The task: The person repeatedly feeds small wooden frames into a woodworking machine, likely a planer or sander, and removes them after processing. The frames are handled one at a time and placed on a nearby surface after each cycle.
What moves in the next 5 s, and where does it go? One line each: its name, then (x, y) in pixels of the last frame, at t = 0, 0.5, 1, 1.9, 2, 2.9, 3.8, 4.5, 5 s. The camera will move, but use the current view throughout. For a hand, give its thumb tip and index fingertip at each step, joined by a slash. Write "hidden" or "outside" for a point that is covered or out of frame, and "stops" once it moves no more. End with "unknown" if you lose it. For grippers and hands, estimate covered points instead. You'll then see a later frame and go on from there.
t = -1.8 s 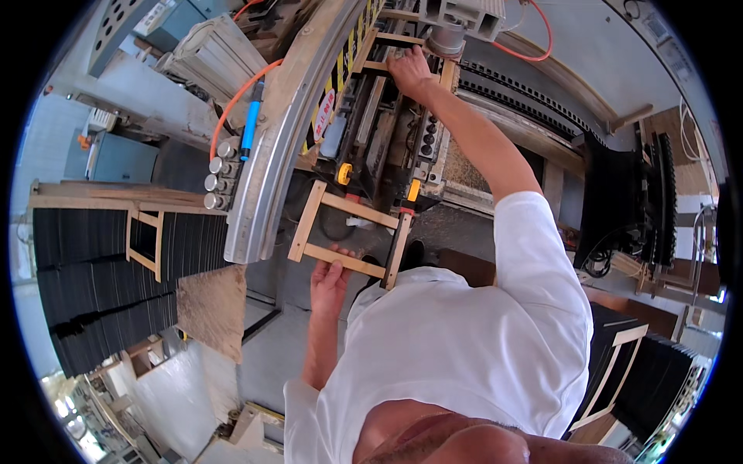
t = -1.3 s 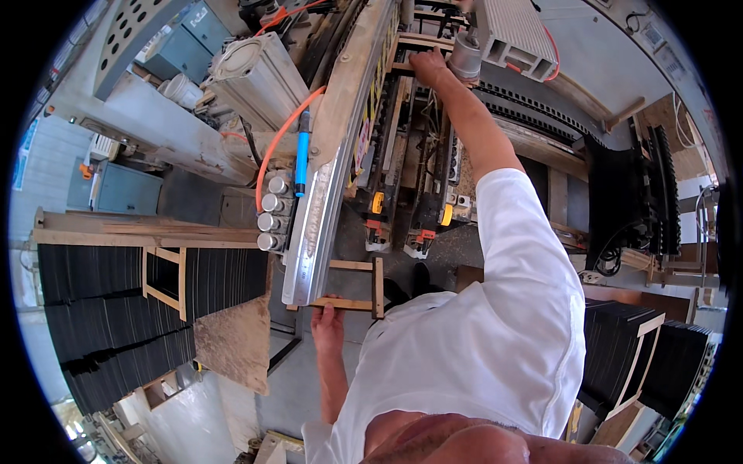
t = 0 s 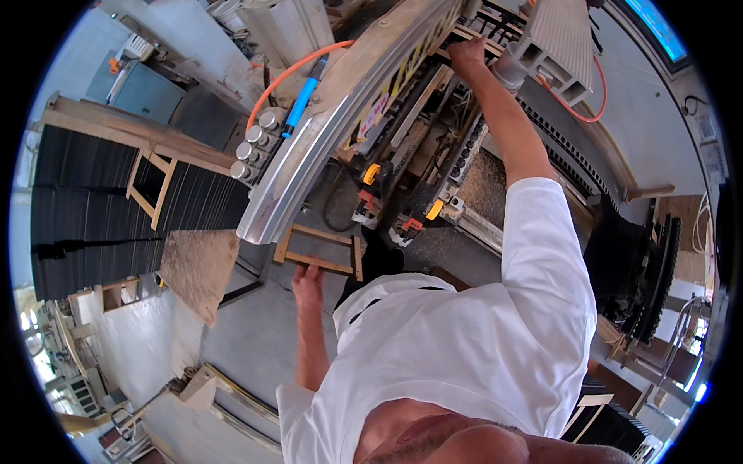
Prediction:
small wooden frame: (318, 249) (252, 263) (144, 196) (145, 185) stops
small wooden frame: (469, 44) (473, 43) (470, 53) (470, 53) (470, 53) (470, 53) (461, 74) (440, 136) (389, 235)
small wooden frame: (586, 418) (586, 418) (586, 418) (586, 418) (586, 418) (570, 429) (555, 227) (453, 130) (452, 96)
left hand: (314, 262)/(311, 256) (249, 294)/(245, 281) (130, 221)/(134, 215) (171, 194)/(160, 181) (171, 187)/(159, 175) (441, 158)/(444, 154) (447, 79)/(442, 83) (422, 150)/(427, 144) (360, 250)/(365, 235)
right hand: (460, 60)/(451, 48) (466, 62)/(467, 51) (412, 173)/(419, 154) (425, 290)/(434, 277) (435, 298)/(444, 285) (552, 440)/(561, 438) (531, 284)/(538, 279) (445, 157)/(448, 147) (449, 117)/(445, 108)

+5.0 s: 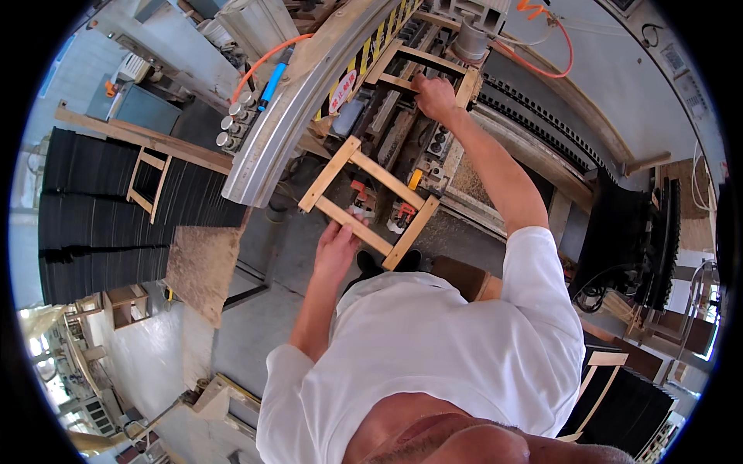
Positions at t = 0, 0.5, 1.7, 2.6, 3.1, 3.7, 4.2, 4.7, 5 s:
small wooden frame: (369, 202) (316, 219) (325, 218) (307, 233) (183, 248) (156, 173) (145, 184) stops
small wooden frame: (423, 77) (435, 56) (436, 35) (435, 30) (430, 25) (435, 37) stops
small wooden frame: (592, 394) (592, 394) (592, 394) (592, 394) (592, 394) (592, 394) (592, 394) (589, 388) (604, 382)
left hand: (348, 227)/(352, 212) (304, 240)/(307, 229) (318, 231)/(320, 229) (303, 251)/(305, 246) (174, 282)/(172, 269) (141, 194)/(145, 196) (237, 225)/(246, 220) (369, 235)/(374, 230) (380, 196)/(385, 192)
right hand: (422, 96)/(417, 88) (430, 67)/(425, 59) (428, 43)/(424, 37) (428, 47)/(424, 41) (412, 41)/(412, 32) (395, 243)/(399, 235) (425, 276)/(432, 264) (562, 410)/(570, 411) (572, 414)/(580, 411)

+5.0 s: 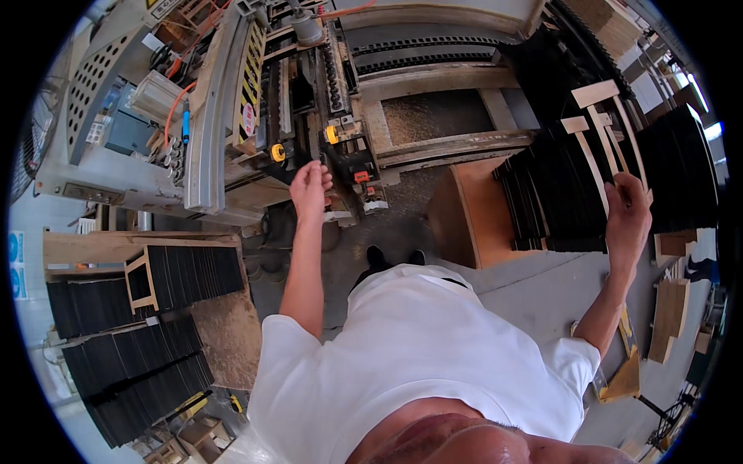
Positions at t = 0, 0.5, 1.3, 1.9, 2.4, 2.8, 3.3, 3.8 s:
small wooden frame: (282, 43) (282, 43) (297, 61) (295, 89) (301, 156) (281, 205) (279, 227) (289, 215)
small wooden frame: (612, 142) (497, 93) (393, 79) (308, 86) (301, 72) (302, 62) (297, 44) (298, 44)
left hand: (316, 165)/(319, 162) (291, 80)/(297, 83) (294, 74)/(299, 80) (297, 113)/(299, 108) (303, 192)/(302, 182) (284, 237)/(285, 228) (281, 255)/(281, 250) (292, 241)/(292, 238)
right hand: (613, 187)/(618, 179) (513, 163)/(516, 150) (401, 98)/(398, 89) (317, 104)/(311, 97) (308, 83)/(300, 77) (299, 71)/(291, 69) (293, 52)/(289, 52) (291, 53)/(285, 53)

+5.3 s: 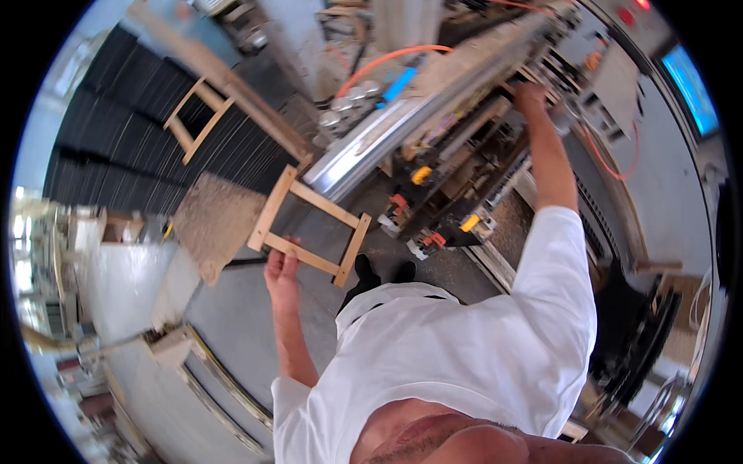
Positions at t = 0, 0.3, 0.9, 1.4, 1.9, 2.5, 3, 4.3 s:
small wooden frame: (310, 226) (193, 183) (208, 111) (194, 115) stops
small wooden frame: (534, 84) (517, 85) (528, 91) (528, 91) (528, 91) (528, 91) (524, 93) (475, 178)
small wooden frame: (541, 457) (541, 457) (541, 457) (541, 457) (541, 457) (543, 453) (571, 411) (507, 140)
left hand: (291, 249)/(290, 237) (163, 214)/(167, 199) (182, 117)/(184, 126) (214, 132)/(204, 116) (308, 227)/(311, 217) (473, 163)/(475, 158) (515, 96)/(510, 109) (454, 179)/(460, 172)
right hand: (521, 98)/(524, 92) (490, 102)/(496, 93) (415, 282)/(422, 276) (418, 302)/(425, 295) (485, 413)/(498, 414) (526, 455)/(531, 457) (521, 437)/(529, 440) (495, 158)/(499, 148)

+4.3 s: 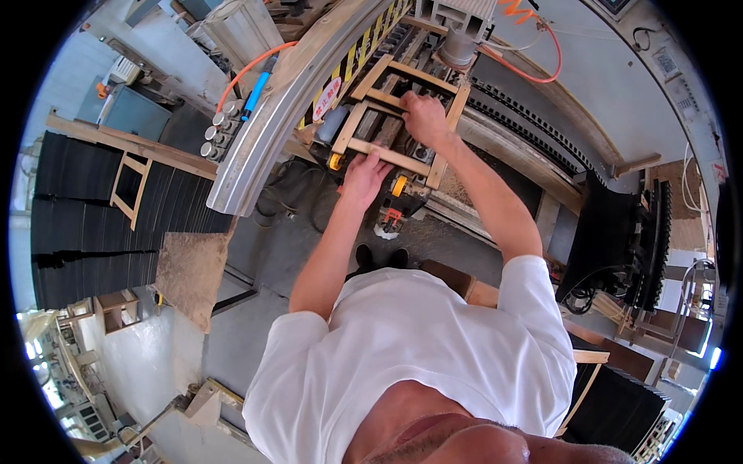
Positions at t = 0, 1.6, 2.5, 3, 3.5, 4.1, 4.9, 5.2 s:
small wooden frame: (389, 142) (304, 235) (313, 237) (313, 240) (284, 243) (123, 217) (125, 189) (127, 187)
small wooden frame: (412, 93) (425, 39) (424, 37) (429, 34) (431, 29) (423, 46) stops
left hand: (374, 151)/(379, 143) (294, 249)/(294, 244) (303, 248)/(303, 245) (303, 251)/(304, 248) (279, 260)/(277, 253) (109, 242)/(113, 234) (145, 200)/(135, 188) (146, 192)/(134, 178)
right hand: (408, 115)/(408, 104) (416, 51)/(413, 41) (414, 46)/(407, 35) (415, 50)/(412, 41) (424, 51)/(421, 43) (358, 118)/(362, 105) (377, 264)/(381, 256) (397, 285)/(403, 276)

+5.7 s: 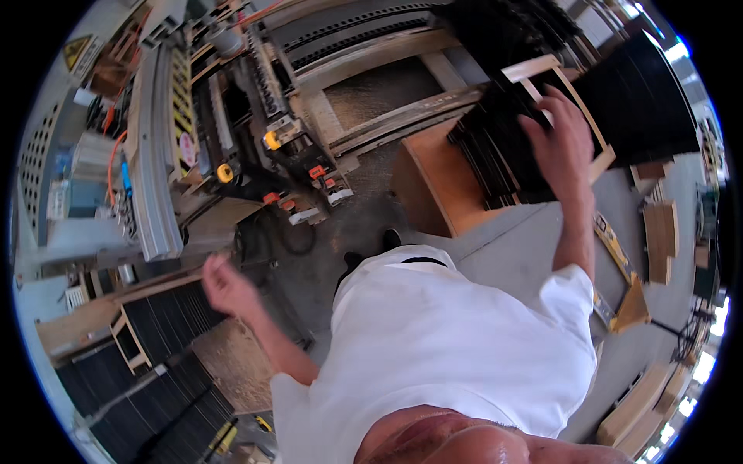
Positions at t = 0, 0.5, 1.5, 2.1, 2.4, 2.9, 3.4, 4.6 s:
small wooden frame: (211, 58) (211, 58) (222, 69) (223, 100) (232, 129) (236, 202) (242, 243) (267, 224)
small wooden frame: (560, 116) (560, 98) (295, 53) (235, 91) (232, 88) (224, 77) (219, 55) (216, 71)
left hand: (216, 261)/(213, 255) (233, 118)/(238, 116) (226, 80)/(229, 86) (236, 125)/(236, 121) (243, 156)/(242, 150) (256, 237)/(254, 227) (259, 269)/(257, 264) (268, 255)/(269, 251)
right hand: (530, 121)/(538, 107) (564, 136)/(569, 126) (310, 78)/(305, 69) (253, 111)/(246, 104) (243, 103)/(236, 97) (233, 87)/(224, 86) (221, 67)/(214, 68) (210, 73)/(203, 69)

